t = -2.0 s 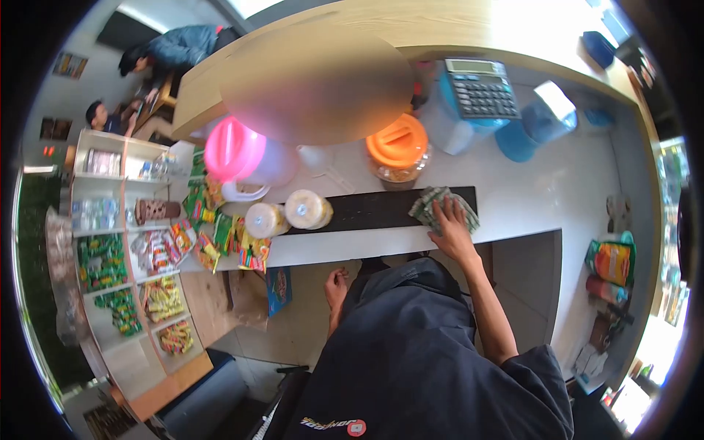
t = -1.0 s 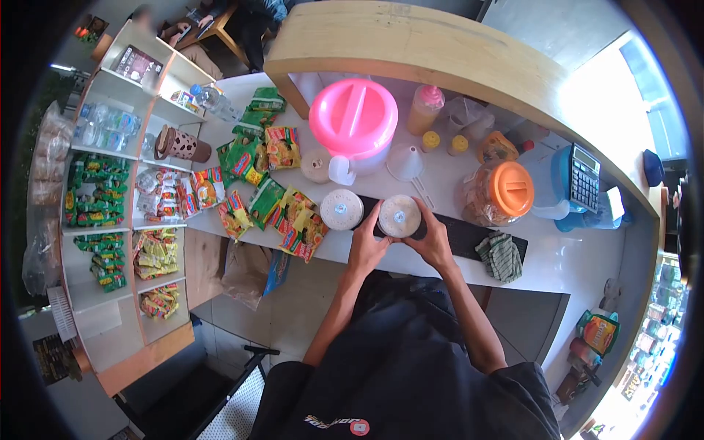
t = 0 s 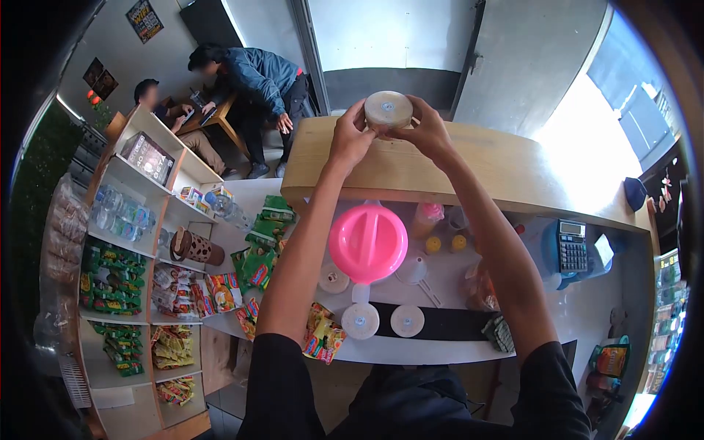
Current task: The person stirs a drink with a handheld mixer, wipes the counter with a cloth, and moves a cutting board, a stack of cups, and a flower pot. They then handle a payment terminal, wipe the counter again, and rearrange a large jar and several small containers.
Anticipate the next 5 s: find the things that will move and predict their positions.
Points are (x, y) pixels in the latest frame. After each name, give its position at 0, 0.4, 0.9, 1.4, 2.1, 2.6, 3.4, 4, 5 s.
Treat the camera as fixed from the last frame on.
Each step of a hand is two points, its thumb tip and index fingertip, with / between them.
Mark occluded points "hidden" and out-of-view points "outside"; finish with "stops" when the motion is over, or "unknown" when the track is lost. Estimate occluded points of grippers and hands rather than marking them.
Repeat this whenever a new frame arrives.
small round white-lidded snack container: (407, 321) (407, 321) (407, 321) (407, 321) (407, 318) (434, 310) (327, 100) (336, 116) (340, 119)
left hand: (386, 129)/(371, 100) (382, 132)/(367, 108) (364, 145)/(354, 135) (397, 354)/(390, 336) (404, 334)/(391, 311) (426, 338)/(406, 307) (327, 121)/(307, 91) (332, 131)/(318, 108) (335, 375)/(333, 367)
right hand: (384, 132)/(403, 98) (384, 134)/(399, 107) (406, 155)/(420, 131) (434, 330)/(442, 303) (408, 338)/(420, 305) (437, 339)/(452, 292) (327, 123)/(340, 82) (339, 136)/(350, 105) (421, 336)/(425, 320)

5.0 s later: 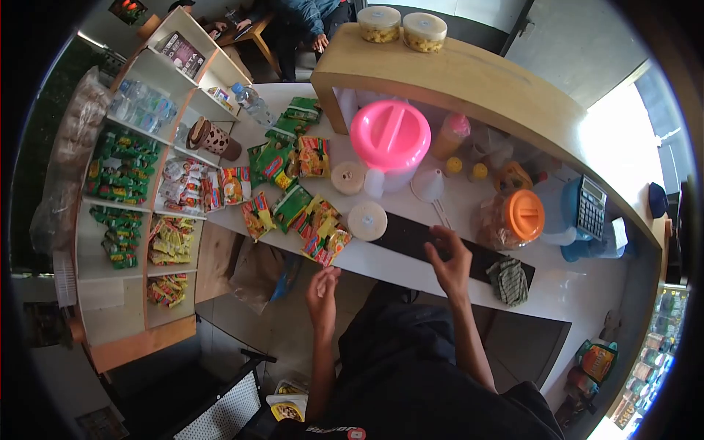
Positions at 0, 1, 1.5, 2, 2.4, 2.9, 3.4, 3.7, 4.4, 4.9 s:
small round white-lidded snack container: (367, 221) (366, 225) (380, 172) (418, 52) stops
small round white-lidded snack container: hidden hidden (370, 223) (370, 223) (370, 223) (370, 223) (370, 223) (370, 222) (355, 224) (339, 95)
left hand: (331, 275)/(330, 267) (359, 245)/(348, 212) (370, 201)/(350, 150) (405, 67)/(399, 35) (405, 68)/(401, 40) (376, 79)/(371, 64) (346, 225)/(342, 207) (360, 242)/(356, 209) (346, 245)/(338, 208) (330, 124)/(311, 81)
right hand: (428, 246)/(435, 228) (363, 248)/(383, 212) (377, 209)/(412, 154) (413, 69)/(440, 43) (416, 71)/(442, 47) (432, 98)/(461, 79) (395, 235)/(408, 214) (373, 243)/(390, 212) (354, 249)/(377, 213) (340, 129)/(366, 79)

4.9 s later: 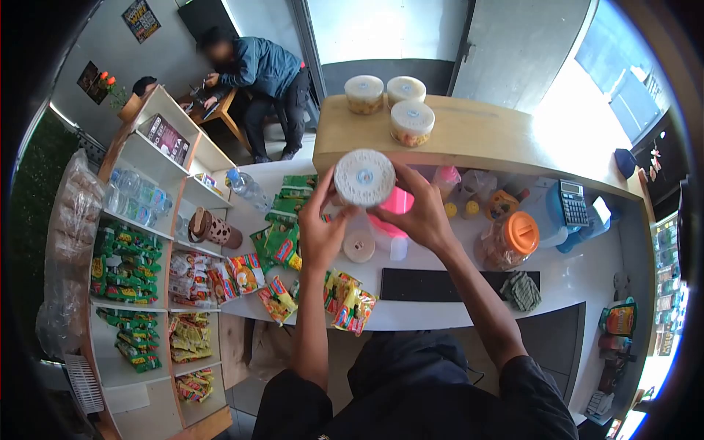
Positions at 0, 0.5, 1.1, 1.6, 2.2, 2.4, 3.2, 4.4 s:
small round white-lidded snack container: (364, 179) (365, 124) stops
small round white-lidded snack container: (359, 246) (359, 246) (359, 246) (359, 246) (359, 246) (359, 246) (358, 251) (372, 108)
left hand: (361, 208)/(334, 168) (359, 141)/(344, 111) (357, 137)/(345, 116) (364, 138)/(347, 120) (349, 152)/(337, 140) (334, 218)/(329, 207) (345, 252)/(343, 240) (363, 132)/(346, 93)
right hand: (373, 212)/(386, 161) (365, 147)/(386, 114) (376, 144)/(385, 139) (409, 140)/(436, 121) (414, 160)/(430, 138) (415, 221)/(425, 202) (361, 271)/(376, 244) (374, 134)/(392, 101)

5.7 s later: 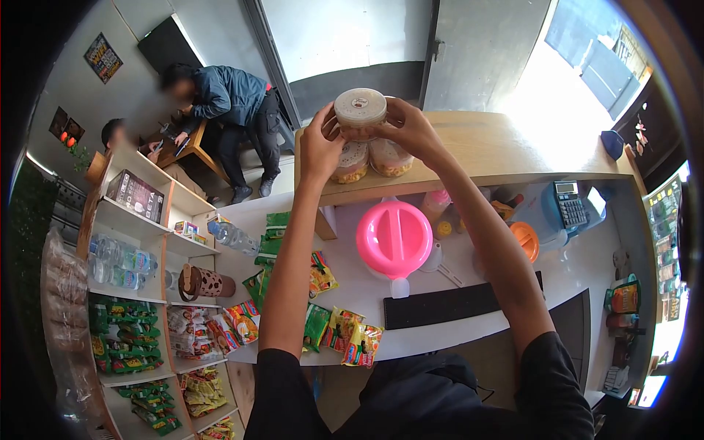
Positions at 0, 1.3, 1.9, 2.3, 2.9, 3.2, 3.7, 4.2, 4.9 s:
large clear jar with orange lid: (519, 243) (519, 243) (519, 243) (519, 243) (519, 243) (514, 250) (523, 252) (580, 162) (528, 104)
left hand: (355, 131)/(338, 103) (379, 303)/(377, 293) (453, 347)/(447, 337) (477, 350)/(471, 342) (497, 293)/(480, 270) (500, 282)/(485, 239) (514, 286)/(499, 240) (570, 216)/(549, 141) (531, 142)/(503, 93)
right hand: (368, 132)/(379, 103) (428, 290)/(440, 267) (495, 340)/(495, 331) (508, 341)/(505, 333) (522, 304)/(532, 285) (514, 280)/(531, 244) (520, 285)/(535, 239) (583, 215)/(592, 149) (544, 138)/(540, 98)

